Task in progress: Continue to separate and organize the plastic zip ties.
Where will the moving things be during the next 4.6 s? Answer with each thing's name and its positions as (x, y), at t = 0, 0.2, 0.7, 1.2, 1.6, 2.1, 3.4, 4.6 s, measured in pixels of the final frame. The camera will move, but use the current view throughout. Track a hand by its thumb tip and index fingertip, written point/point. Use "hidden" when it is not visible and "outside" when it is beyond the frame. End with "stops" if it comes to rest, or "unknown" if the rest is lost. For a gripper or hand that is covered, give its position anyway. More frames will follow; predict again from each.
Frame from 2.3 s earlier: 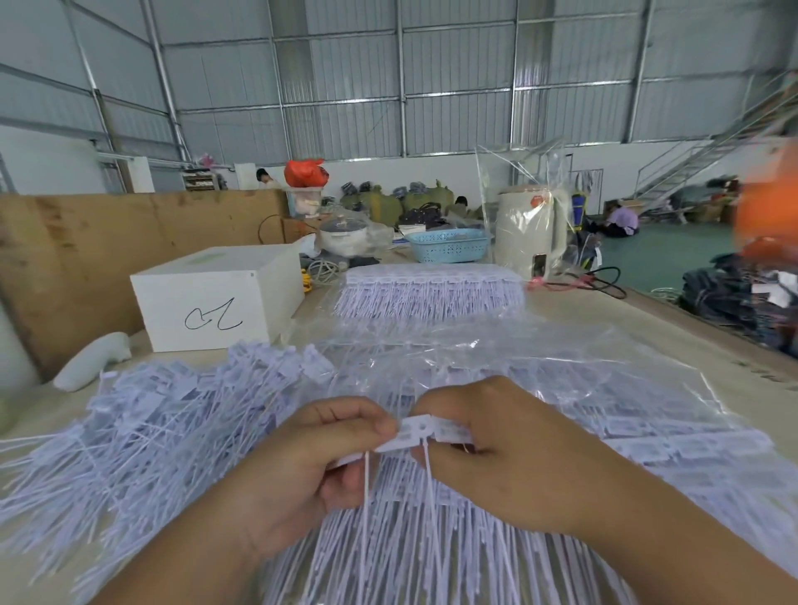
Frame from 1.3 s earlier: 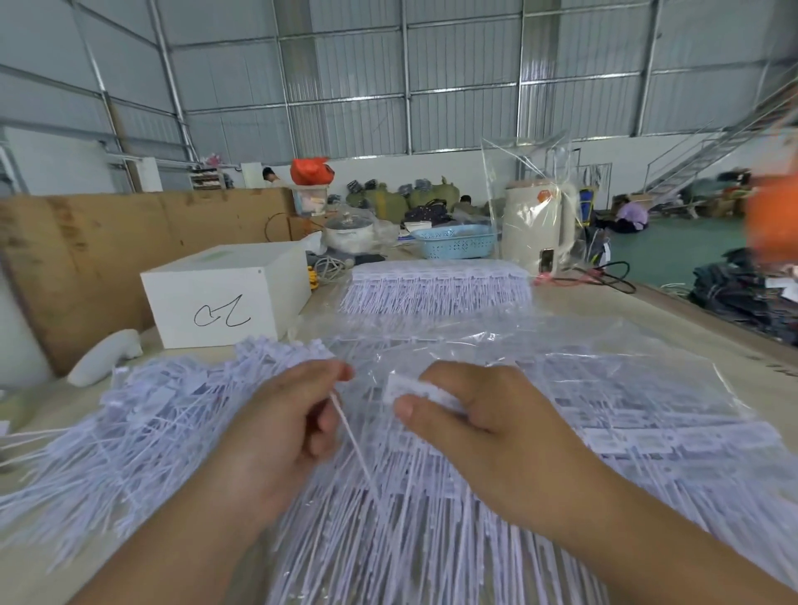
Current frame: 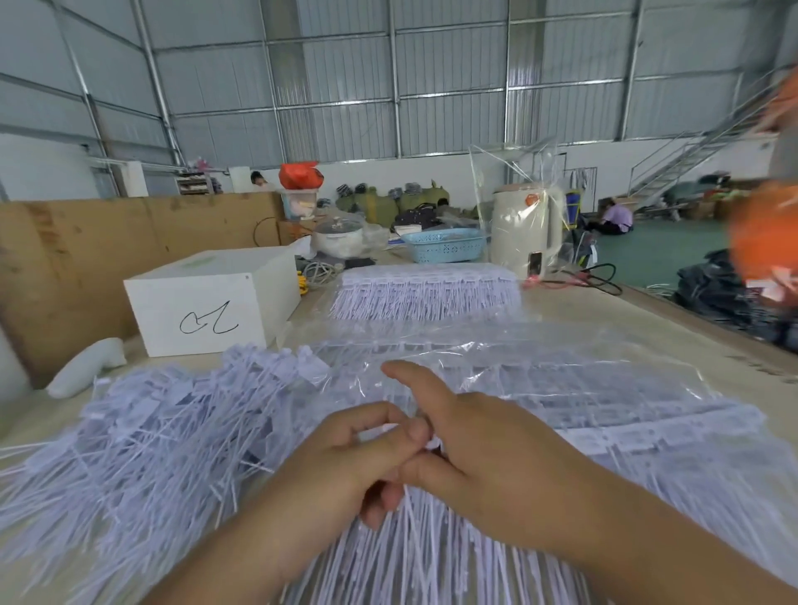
strip of joined white zip ties: (592, 439) (587, 441) (439, 427) (442, 425) (435, 428) (427, 402) (428, 409) (574, 408)
bunch of white zip ties: hidden hidden (387, 443) (380, 439) (371, 432) (361, 411) (353, 415) (382, 438)
left hand: (425, 432)/(421, 457) (423, 440)/(410, 468) (414, 417)/(421, 441) (427, 422)/(417, 436) (407, 419)/(411, 430) (406, 391)/(409, 408) (391, 404)/(385, 413) (403, 404)/(405, 430)
right hand: (376, 459)/(367, 360) (365, 480)/(367, 354) (402, 441)/(446, 454) (402, 446)/(466, 457) (399, 448)/(455, 458) (387, 412)/(431, 444) (409, 414)/(430, 427) (399, 413)/(379, 370)

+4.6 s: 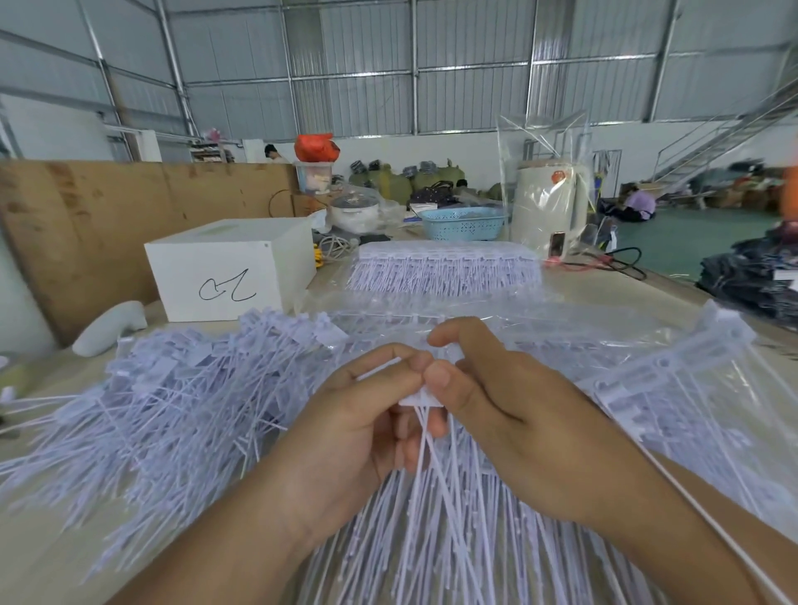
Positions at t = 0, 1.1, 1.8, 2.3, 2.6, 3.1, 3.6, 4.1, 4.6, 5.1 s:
strip of joined white zip ties: (623, 378) (452, 349) (422, 311) (406, 329) (426, 322) (409, 330) (404, 360) (423, 352) (496, 262) (428, 356)
bunch of white zip ties: (414, 402) (382, 383) (343, 349) (359, 368) (348, 363) (353, 356) (373, 376) (375, 360) (338, 343) (392, 392)
left hand: (436, 368)/(438, 394) (401, 342)/(408, 334) (360, 332)/(362, 308) (388, 353)/(383, 326) (356, 336)/(370, 322) (361, 327)/(378, 314) (397, 340)/(402, 328) (437, 377)/(419, 343) (353, 317)/(352, 306) (416, 358)/(420, 353)
right hand: (437, 374)/(409, 335) (419, 365)/(427, 293) (439, 354)/(442, 277) (429, 339)/(412, 324) (401, 345)/(409, 342) (394, 333)/(393, 357) (391, 372)/(389, 362) (421, 337)/(421, 352) (480, 262)/(478, 308) (407, 360)/(408, 331)

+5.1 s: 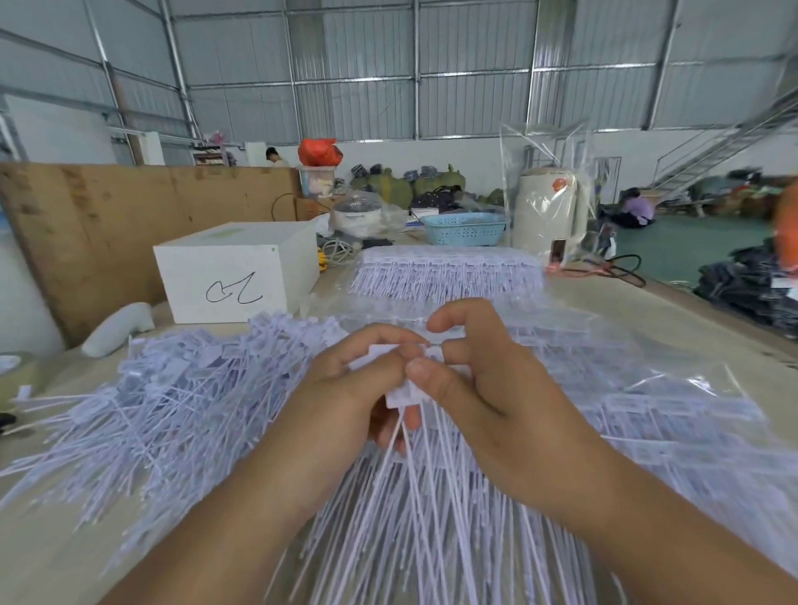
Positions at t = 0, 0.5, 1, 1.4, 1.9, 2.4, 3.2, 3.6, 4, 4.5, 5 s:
strip of joined white zip ties: (439, 359) (449, 365) (458, 370) (473, 325) (445, 389) (451, 369) (452, 407) (442, 365) hidden hidden hidden
bunch of white zip ties: (405, 393) (411, 388) (407, 384) (383, 352) (395, 381) (389, 370) (399, 378) (388, 364) (397, 374) (409, 392) (410, 390)
left hand: (428, 361)/(431, 356) (459, 391)/(457, 378) (433, 366)/(448, 347) (392, 330)/(402, 321) (438, 378)/(447, 368) (438, 361)/(420, 346) (446, 388)/(446, 365) (428, 366)/(408, 340) (419, 353)/(413, 346) (453, 439)/(437, 381) (447, 429)/(437, 382)
right hand: (421, 362)/(421, 335) (433, 350)/(415, 340) (433, 379)/(443, 397) (451, 332)/(466, 357) (402, 403)/(399, 312) (416, 380)/(474, 403) (390, 429)/(397, 330) (414, 373)/(451, 409) (422, 354)/(414, 356) (425, 353)/(403, 388) (433, 345)/(405, 369)

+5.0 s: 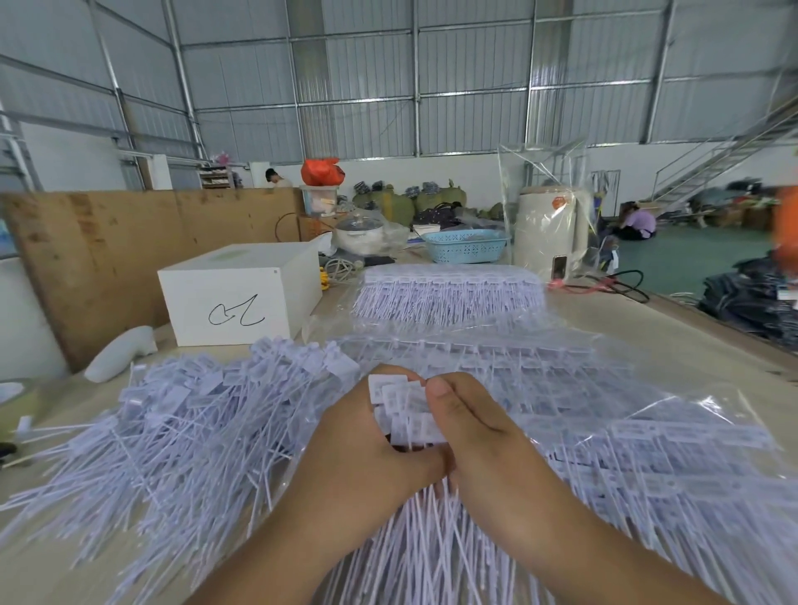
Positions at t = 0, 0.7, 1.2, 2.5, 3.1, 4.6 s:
bunch of white zip ties: (411, 422) (369, 389) (358, 383) (290, 363) hidden hidden
strip of joined white zip ties: hidden hidden hidden (569, 429) (569, 429) (447, 413)
left hand: (449, 464)/(438, 413) (400, 399)/(387, 363) (387, 379)/(382, 356) (292, 386)/(250, 352) (333, 374)/(335, 363) (406, 391)/(405, 410)
right hand: (434, 376)/(406, 399) (380, 441)/(374, 396) (334, 546)/(356, 376) (403, 436)/(425, 472) (426, 426)/(420, 401) (438, 432)/(449, 435)

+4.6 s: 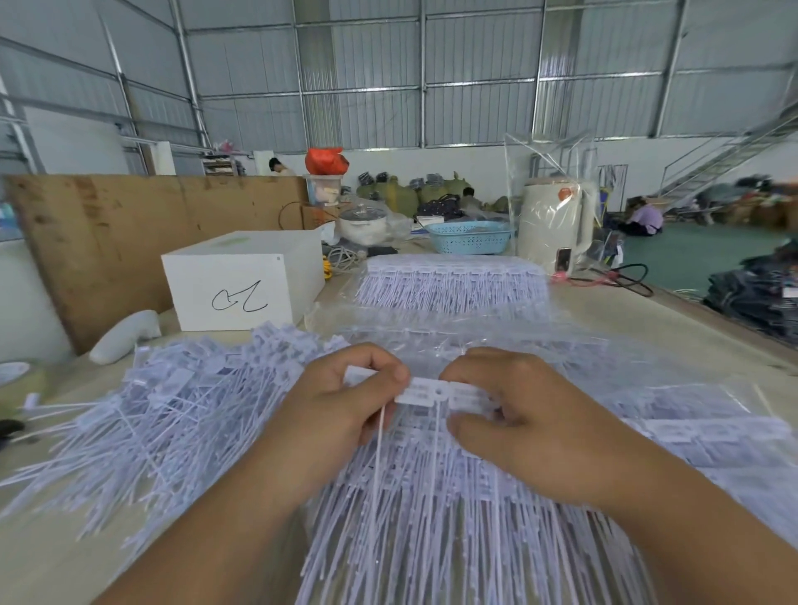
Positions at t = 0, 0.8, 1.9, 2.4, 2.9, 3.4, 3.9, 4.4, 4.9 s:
strip of joined white zip ties: (449, 395) (477, 330) (439, 369) (445, 371) (466, 416) (465, 396) (440, 372) (446, 370) (461, 420)
bunch of white zip ties: hidden (367, 413) (379, 403) (395, 394) (406, 395) (386, 379) (394, 396) (345, 398) (401, 388)
left hand: (409, 372)/(407, 390) (355, 348)/(386, 353) (409, 346)/(391, 374) (429, 351)/(429, 383) (463, 395)/(452, 421) (439, 384)/(429, 393) (414, 345)/(394, 395) (370, 326)/(364, 349) (463, 398)/(459, 404)
right hand: (439, 413)/(451, 417) (444, 340)/(478, 376) (409, 377)/(484, 410) (427, 383)/(440, 382) (408, 426)/(405, 379) (434, 410)/(474, 427) (415, 379)/(458, 405) (418, 386)/(441, 385) (404, 422)/(409, 329)

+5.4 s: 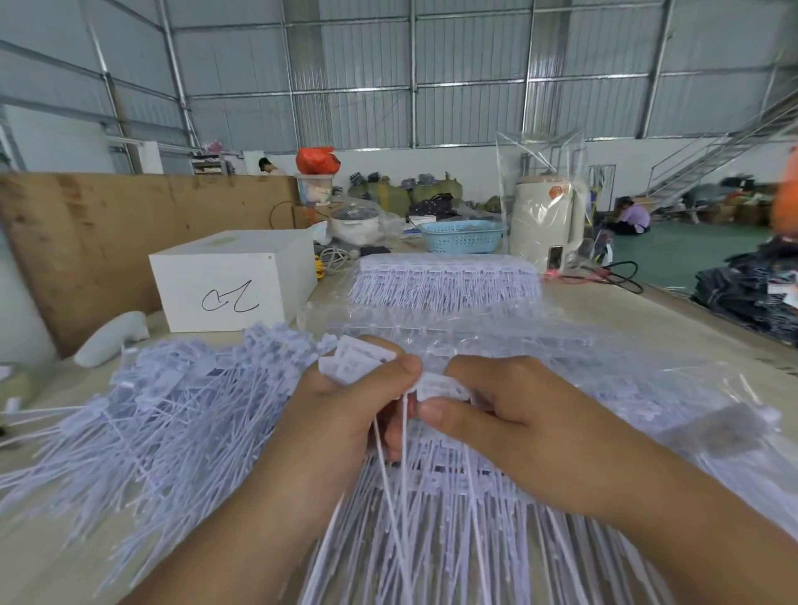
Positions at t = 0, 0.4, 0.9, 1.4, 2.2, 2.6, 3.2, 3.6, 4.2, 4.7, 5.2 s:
strip of joined white zip ties: (444, 389) (431, 361) (425, 374) (429, 391) (429, 370) (436, 371) (443, 427) (448, 407) (457, 346) (435, 378) (463, 401)
bunch of white zip ties: (364, 368) (367, 366) (358, 362) (352, 403) (386, 408) (369, 388) (364, 385) (366, 372) (358, 376) (364, 360) (384, 381)
left hand: (437, 376)/(419, 382) (395, 322)/(397, 400) (391, 332)/(389, 374) (416, 376)/(394, 393) (424, 317)/(444, 362) (411, 355)/(413, 390) (419, 412)/(401, 417) (444, 400)/(413, 398) (370, 323)/(380, 359) (421, 368)/(416, 380) (442, 403)/(428, 392)
right hand: (419, 402)/(479, 419) (403, 367)/(482, 402) (402, 382)/(462, 407) (418, 390)/(455, 408) (409, 390)/(404, 314) (414, 383)/(415, 405) (411, 447)/(465, 465) (415, 415)/(404, 436) (441, 347)/(471, 385) (401, 394)/(402, 379) (426, 424)/(433, 431)

